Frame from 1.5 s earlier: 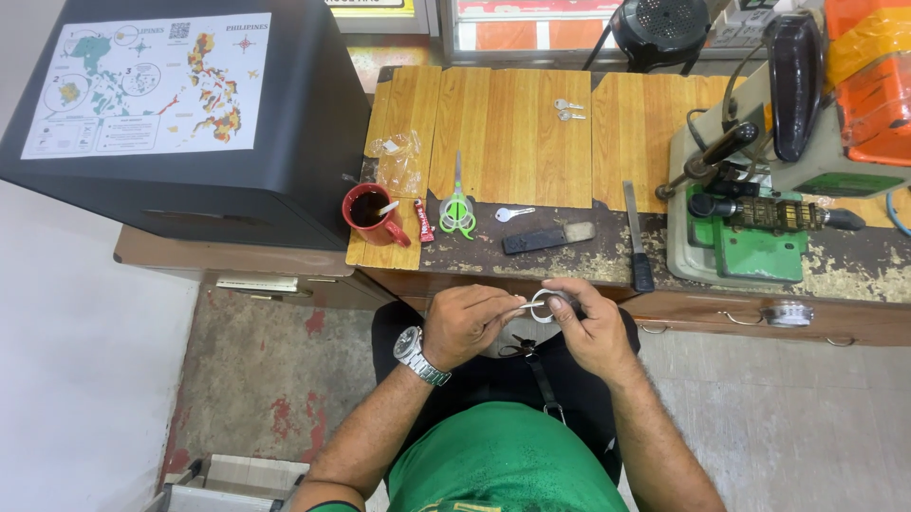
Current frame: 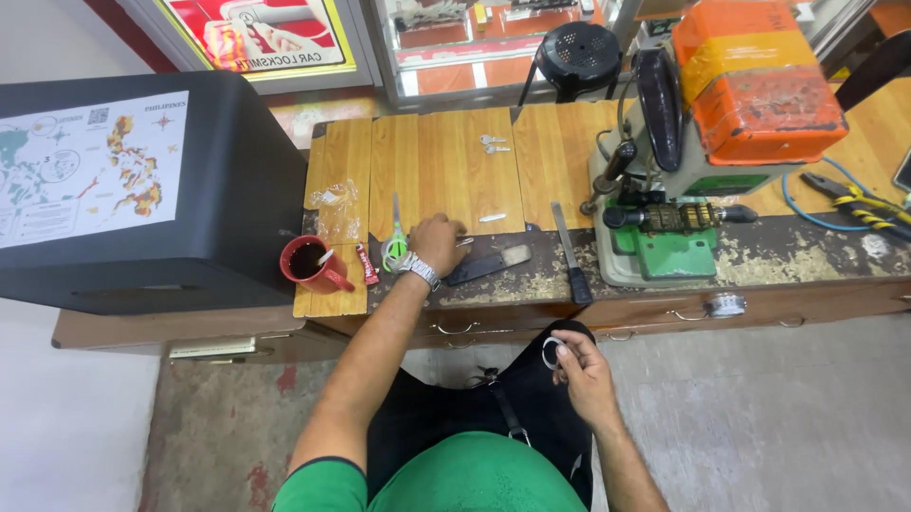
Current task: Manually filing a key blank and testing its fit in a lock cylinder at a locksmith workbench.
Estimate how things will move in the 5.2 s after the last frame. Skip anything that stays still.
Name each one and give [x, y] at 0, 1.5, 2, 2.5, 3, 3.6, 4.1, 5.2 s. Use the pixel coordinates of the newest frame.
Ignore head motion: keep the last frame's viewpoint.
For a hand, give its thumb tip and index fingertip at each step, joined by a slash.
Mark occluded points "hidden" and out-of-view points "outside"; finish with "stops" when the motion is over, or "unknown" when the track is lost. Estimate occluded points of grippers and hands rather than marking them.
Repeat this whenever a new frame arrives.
small round magnifying loupe: [554, 353] [536, 338] [514, 349] [513, 351] [512, 354] [513, 361] [520, 358] [506, 363]
silver key: [464, 242] [476, 342] [475, 350] [481, 354] [481, 356] [479, 359] [480, 356] [474, 362]
left hand: [473, 250]/[466, 235] [487, 346]/[484, 339] [487, 352]/[484, 349] [489, 355]/[485, 352] [488, 355]/[484, 356] [487, 360]/[483, 362] stops
right hand: [560, 349]/[553, 335] [543, 330]/[536, 314] [519, 340]/[510, 327] [519, 340]/[510, 328] [519, 345]/[510, 332] [500, 375]/[498, 342] [508, 367]/[506, 340] [492, 376]/[487, 337]

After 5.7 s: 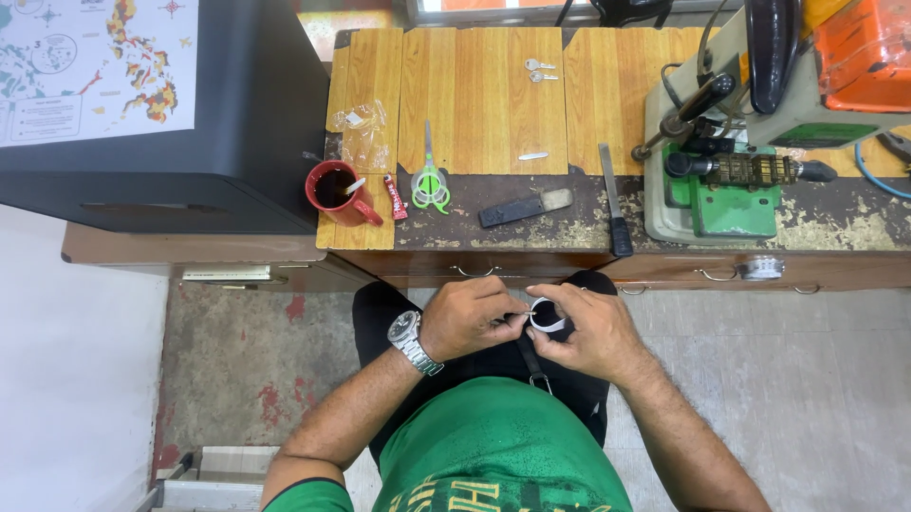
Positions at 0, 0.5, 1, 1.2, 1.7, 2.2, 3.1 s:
right hand: [529, 328]/[529, 289] [527, 330]/[528, 291] [525, 330]/[527, 292] [526, 330]/[528, 292] [524, 331]/[527, 293] [520, 329]/[525, 299] [521, 335]/[528, 309]

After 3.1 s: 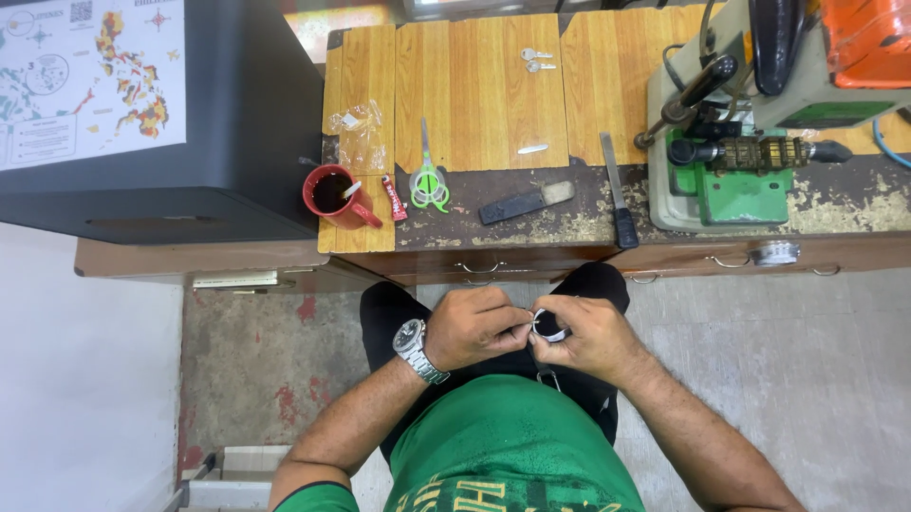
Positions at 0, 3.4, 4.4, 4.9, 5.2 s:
small round magnifying loupe: [549, 324] [569, 262] [559, 268] [502, 254] [502, 255]
silver key: [531, 323] [480, 140] stops
thin silver key blade piece: [532, 148] [461, 297] [469, 303] [427, 280] [437, 267]
left hand: [527, 318]/[523, 322] [478, 284]/[493, 290] [480, 302]/[484, 302] [436, 282]/[439, 281] [453, 266]/[453, 263]
right hand: [527, 332]/[533, 305] [554, 268]/[558, 243] [547, 277]/[548, 253] [489, 276]/[490, 240] [495, 288]/[482, 235]

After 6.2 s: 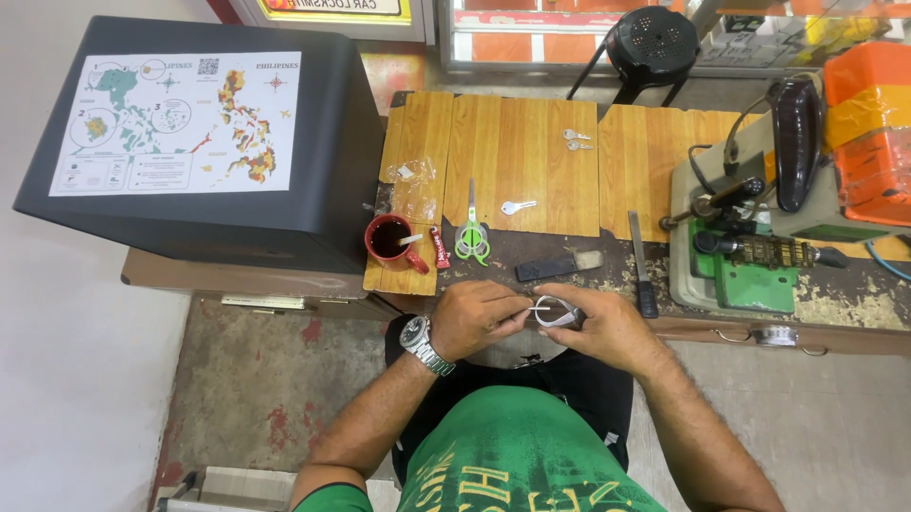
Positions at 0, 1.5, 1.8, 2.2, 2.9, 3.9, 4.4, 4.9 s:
small round magnifying loupe: [555, 311] [644, 322] [656, 361] [650, 355] [645, 333] [613, 332] [625, 337] [629, 335]
silver key: [517, 206] [517, 206] [517, 206] [531, 202] [578, 261] [583, 324] [597, 329] [579, 314]
thin silver key blade piece: [539, 309] [569, 254] [579, 218] stops
left hand: [526, 309]/[528, 307] [549, 256]/[550, 251] [566, 216]/[561, 210] [527, 203]/[522, 201] [580, 266]/[575, 262] [581, 327]/[585, 321] [580, 324]/[578, 328] [587, 320]/[587, 310]
right hand: [548, 333]/[539, 288] [624, 344]/[636, 296] [637, 375]/[647, 334] [631, 368]/[638, 330] [621, 350]/[632, 306] [597, 350]/[601, 307] [609, 345]/[618, 313] [612, 349]/[618, 308]

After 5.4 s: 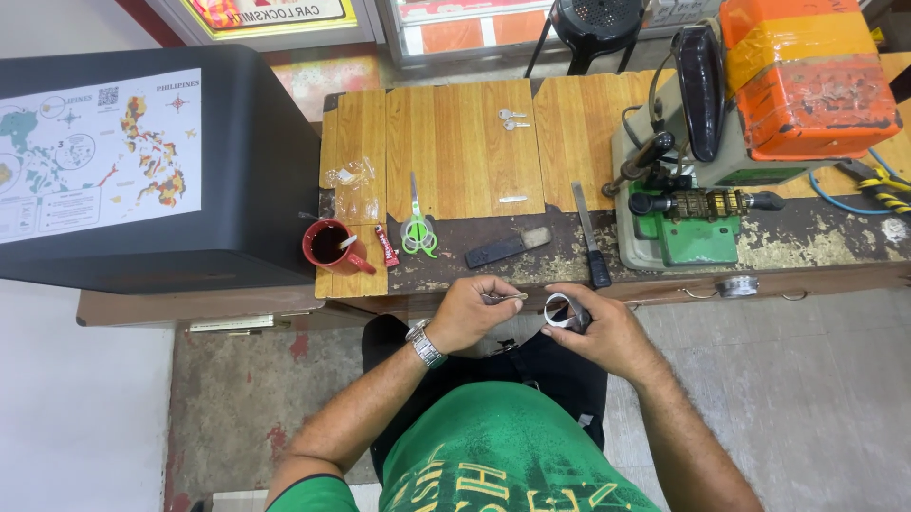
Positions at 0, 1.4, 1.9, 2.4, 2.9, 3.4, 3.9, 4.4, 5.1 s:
small round magnifying loupe: [562, 310] [551, 321] [549, 324] [548, 325] [547, 330] stops
silver key: [505, 297] [520, 318] [518, 321] [518, 322] [518, 326] stops
left hand: [520, 301]/[521, 290] [524, 321]/[530, 313] [523, 322]/[529, 315] [524, 324]/[530, 317] [524, 328]/[527, 321] stops
right hand: [546, 330]/[544, 285] [542, 340]/[538, 296] [540, 343]/[531, 298] [537, 343]/[530, 302] [536, 343]/[530, 308] [536, 346]/[528, 310] stops

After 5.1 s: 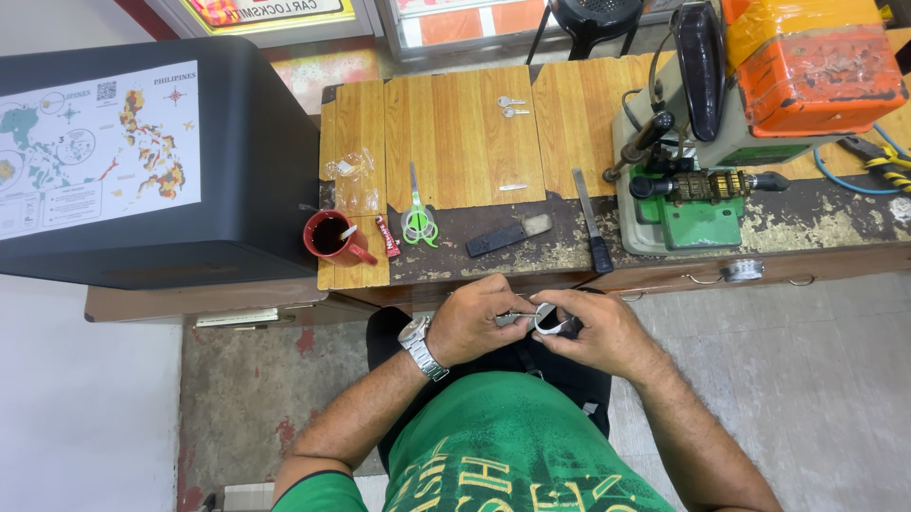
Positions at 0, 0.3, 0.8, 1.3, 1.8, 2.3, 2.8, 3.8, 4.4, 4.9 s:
left hand: [526, 316]/[531, 309] [527, 316]/[532, 309] [527, 316]/[532, 309] [527, 316]/[532, 310] [528, 316]/[533, 310] [528, 318]/[531, 312] [526, 318]/[531, 312] [528, 318]/[533, 310] [529, 320]/[529, 315] [528, 328]/[504, 334]

